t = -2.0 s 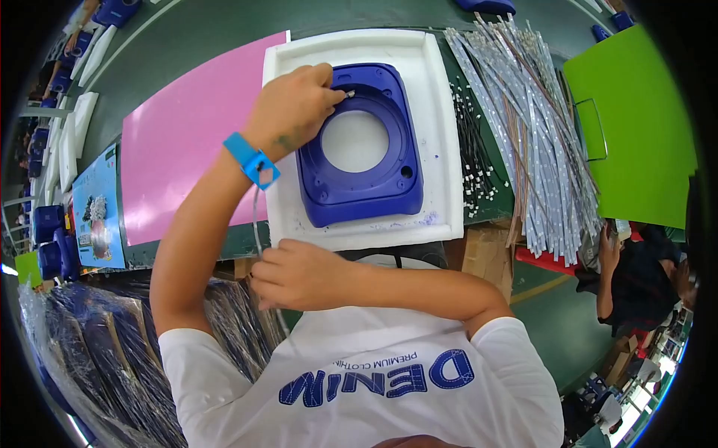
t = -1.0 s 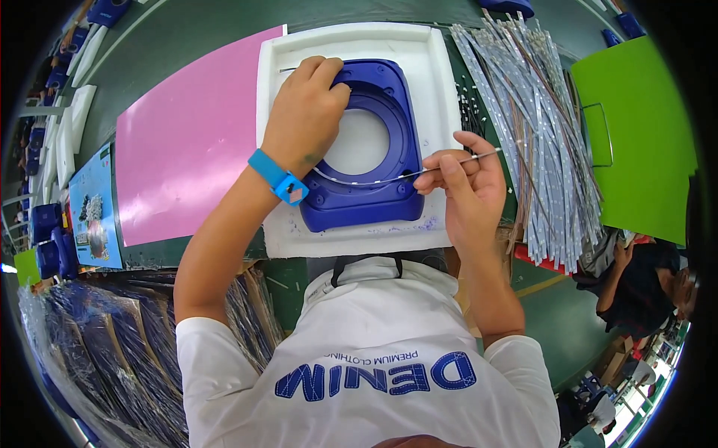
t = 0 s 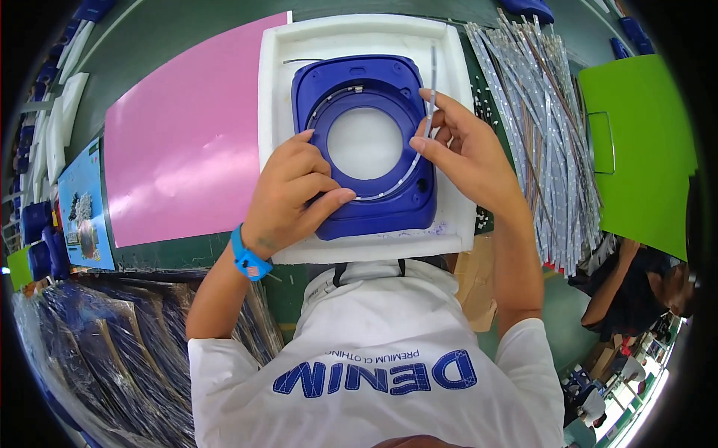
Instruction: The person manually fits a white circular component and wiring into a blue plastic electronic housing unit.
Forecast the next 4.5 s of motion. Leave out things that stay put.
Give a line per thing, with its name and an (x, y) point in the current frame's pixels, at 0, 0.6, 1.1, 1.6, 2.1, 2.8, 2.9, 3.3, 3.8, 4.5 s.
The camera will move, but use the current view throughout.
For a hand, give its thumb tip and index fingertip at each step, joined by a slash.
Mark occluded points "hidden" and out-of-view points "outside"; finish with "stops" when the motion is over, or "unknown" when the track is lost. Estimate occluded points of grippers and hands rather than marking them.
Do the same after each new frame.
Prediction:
blue plastic housing: (363, 146) (365, 148) (367, 148) (367, 148) (367, 148) (367, 136) (375, 106) outside outside outside
white LED strip with wire: (365, 198) (372, 200) (371, 199) (373, 197) (369, 197) (380, 193) (372, 173) hidden hidden hidden
left hand: (349, 201)/(333, 194) (353, 209)/(348, 197) (364, 102)/(379, 91) (378, 108)/(380, 103) (366, 78)/(377, 54) (362, 237)/(378, 198) (353, 223)/(372, 181) outside (236, 170)/(228, 162) (229, 210)/(230, 221)
right hand: (420, 147)/(423, 100) (422, 150)/(419, 109) (420, 148)/(422, 126) (426, 154)/(425, 146) (428, 161)/(428, 158) (427, 144)/(450, 101) (454, 149)/(478, 111) (418, 171)/(426, 151) (617, 387)/(632, 387) unknown

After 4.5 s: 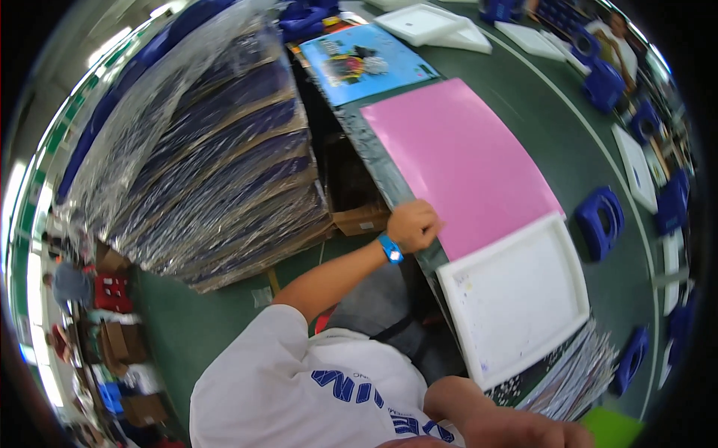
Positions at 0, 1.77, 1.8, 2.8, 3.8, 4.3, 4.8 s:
blue plastic housing: hidden (331, 20) (361, 34) (411, 110) stops
blue plastic housing: hidden (425, 24) (451, 67) (483, 204) stops
blue plastic housing: hidden (117, 38) (117, 38) (111, 93) outside (376, 85) (398, 80)
blue plastic housing: hidden outside outside (160, 11) (544, 298) (518, 289) (522, 302)
left hand: (442, 225)/(434, 227) (310, 56)/(320, 30) (350, 75)/(358, 50) (131, 98)/(124, 109) (358, 40)/outside (395, 112)/(398, 93) (141, 59)/(145, 57)

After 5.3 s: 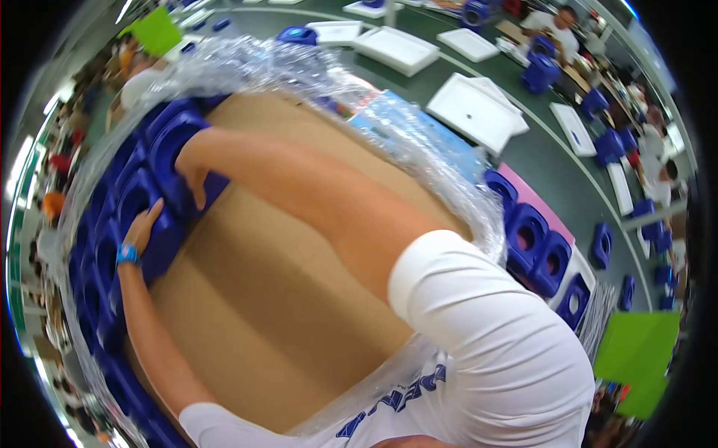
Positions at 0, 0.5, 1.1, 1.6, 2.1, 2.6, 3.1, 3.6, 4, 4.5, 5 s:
blue plastic housing: (146, 218) (165, 241) (560, 194) (515, 203) (531, 207) stops
blue plastic housing: (182, 148) (256, 172) (569, 249) (547, 234) stops
left hand: (160, 203)/(162, 213) (188, 251)/(176, 233) (538, 243)/(537, 203) (518, 236)/(500, 219) (536, 289)/(538, 288) unknown
right hand: (207, 208)/(196, 182) (247, 246)/(235, 228) (545, 282)/(552, 253) (526, 264)/(532, 243) (559, 328)/(560, 326) (587, 320)/(584, 320) (582, 321)/(585, 319) (570, 352)/(568, 349) unknown

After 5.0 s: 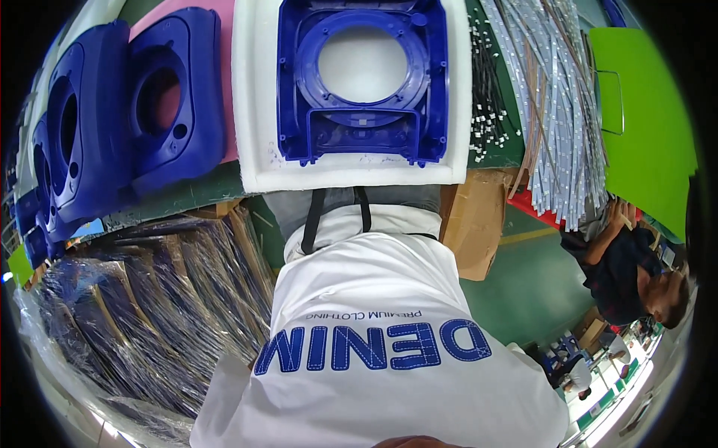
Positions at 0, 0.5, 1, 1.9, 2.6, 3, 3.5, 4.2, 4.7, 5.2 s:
left hand: (292, 355)/(293, 351) (294, 363)/(296, 358) (297, 338)/(300, 334) (306, 237)/(307, 247) (316, 233)/(329, 227) (284, 215)/(311, 227) (276, 233)/(292, 254) (279, 197)/(302, 218) (309, 233)/(318, 224) (284, 229)/(301, 250)
right hand: (434, 312)/(430, 306) (442, 322)/(438, 316) (448, 301)/(444, 294) (360, 242)/(354, 225) (349, 243)/(339, 222) (330, 246)/(326, 223) (339, 246)/(337, 227) (317, 243)/(316, 227) (321, 241)/(322, 228) (336, 248)/(334, 234)

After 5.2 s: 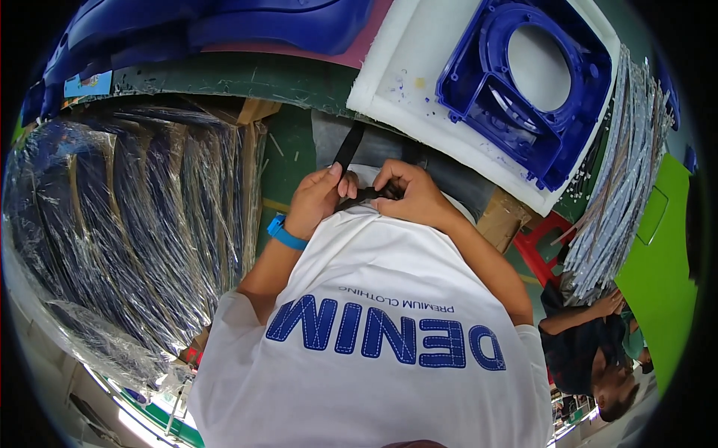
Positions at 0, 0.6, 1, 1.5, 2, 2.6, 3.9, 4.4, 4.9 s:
blue plastic housing: (531, 81) (531, 81) (531, 81) (531, 81) (531, 81) (531, 81) (531, 81) (531, 63) (462, 32)
left hand: (332, 165)/(340, 195) (361, 206)/(362, 190) (360, 189)/(361, 176) (371, 199)/(380, 171) (370, 197)/(377, 172) (379, 203)/(375, 192) (399, 211)/(419, 193) (562, 138)/(559, 48) outside/(437, 11)
right hand: (375, 209)/(381, 193) (374, 189)/(379, 177) (370, 197)/(377, 169) (367, 220)/(384, 138) (373, 213)/(399, 137) (375, 176)/(381, 145) (610, 111)/(612, 118) (651, 141)/(655, 129) (551, 135)/(554, 125)

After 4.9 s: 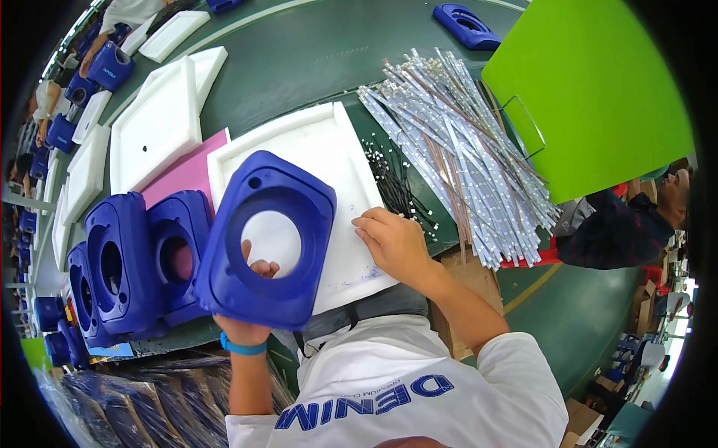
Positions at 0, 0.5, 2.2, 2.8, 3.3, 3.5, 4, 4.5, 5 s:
blue plastic housing: (269, 241) (276, 262) (279, 243) (305, 222) (282, 233) (268, 238) (260, 263) stops
white LED strip: hidden hidden hidden hidden hidden hidden (399, 19) (387, 195) (183, 268)
white foam tray: (155, 128) (155, 128) (155, 128) (155, 128) (155, 128) (155, 128) (160, 122) (185, 91) (168, 118)
left hand: (209, 282)/(242, 253) (234, 319)/(248, 282) (336, 308)/(316, 236) (342, 304)/(342, 245) (349, 303)/(344, 253) (349, 295)/(340, 254) (184, 167)/(181, 163) (218, 111)/(211, 115) (162, 165)/(171, 134)
right hand: (361, 233)/(357, 225) (367, 230)/(363, 224) (365, 231)/(361, 224) (447, 134)/(451, 123) (451, 94)/(453, 93) (460, 64)/(460, 59) (409, 45)/(405, 31) (380, 178)/(374, 169) (291, 212)/(285, 209)

